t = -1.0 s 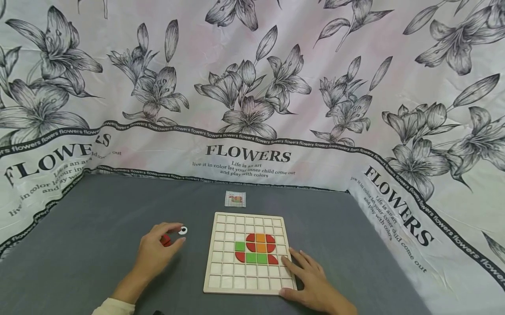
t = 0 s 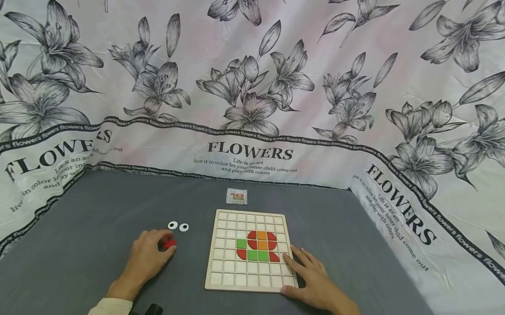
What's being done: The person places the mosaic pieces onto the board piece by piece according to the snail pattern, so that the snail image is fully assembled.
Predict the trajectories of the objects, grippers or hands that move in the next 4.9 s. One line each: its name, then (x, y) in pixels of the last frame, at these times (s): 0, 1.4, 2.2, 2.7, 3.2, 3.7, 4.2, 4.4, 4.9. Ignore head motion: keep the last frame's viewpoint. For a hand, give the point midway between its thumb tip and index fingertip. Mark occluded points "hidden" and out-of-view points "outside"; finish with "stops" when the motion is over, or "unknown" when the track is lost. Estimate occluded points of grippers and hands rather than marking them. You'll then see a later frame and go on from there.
red quarter-circle tile: (170, 244) (177, 240) (206, 227) (224, 226) (240, 228) (241, 233) stops
left hand: (180, 239) (183, 235) (210, 224) (228, 223) (243, 223) (247, 227) (247, 228) (246, 228) (242, 225)

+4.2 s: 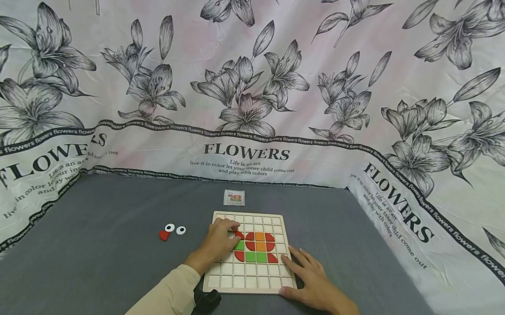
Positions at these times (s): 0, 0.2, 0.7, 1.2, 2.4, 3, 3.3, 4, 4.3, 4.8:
red quarter-circle tile: (163, 235) (163, 235) (163, 235) (163, 235) (163, 235) (162, 234) (162, 234) (164, 234) (177, 232) (201, 232)
left hand: (244, 229) (243, 229) (239, 226) (218, 224) (172, 230) (170, 228) (170, 228) (174, 226) (185, 225) (211, 225)

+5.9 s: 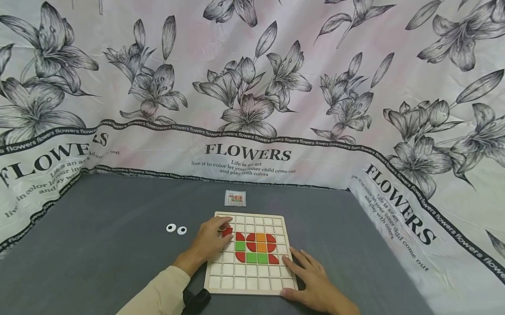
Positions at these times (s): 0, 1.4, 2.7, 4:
left hand: (237, 225) (238, 230) (198, 218) (190, 224)

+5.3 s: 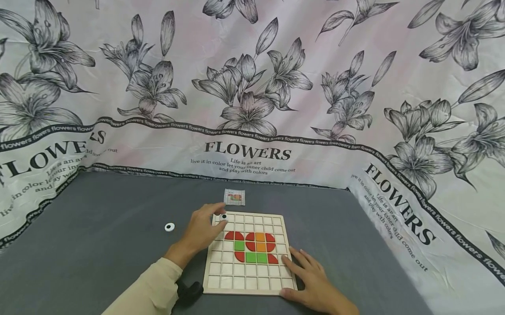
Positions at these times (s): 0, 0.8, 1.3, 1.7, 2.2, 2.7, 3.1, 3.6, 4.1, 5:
round white eye piece: (223, 216) (239, 214) (240, 221) (238, 224) stops
left hand: (231, 212) (246, 208) (249, 214) (247, 217) (248, 218) (246, 216) (238, 212) (213, 207) (186, 208) (177, 223)

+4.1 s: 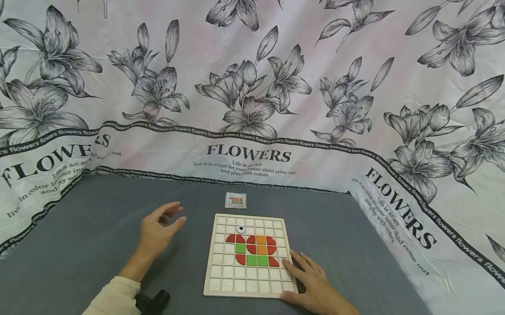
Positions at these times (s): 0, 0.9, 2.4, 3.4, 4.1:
round white eye piece: hidden (171, 229) (174, 231) (183, 225) (211, 218)
left hand: (188, 210) (178, 225) (182, 226) (189, 221) (217, 215)

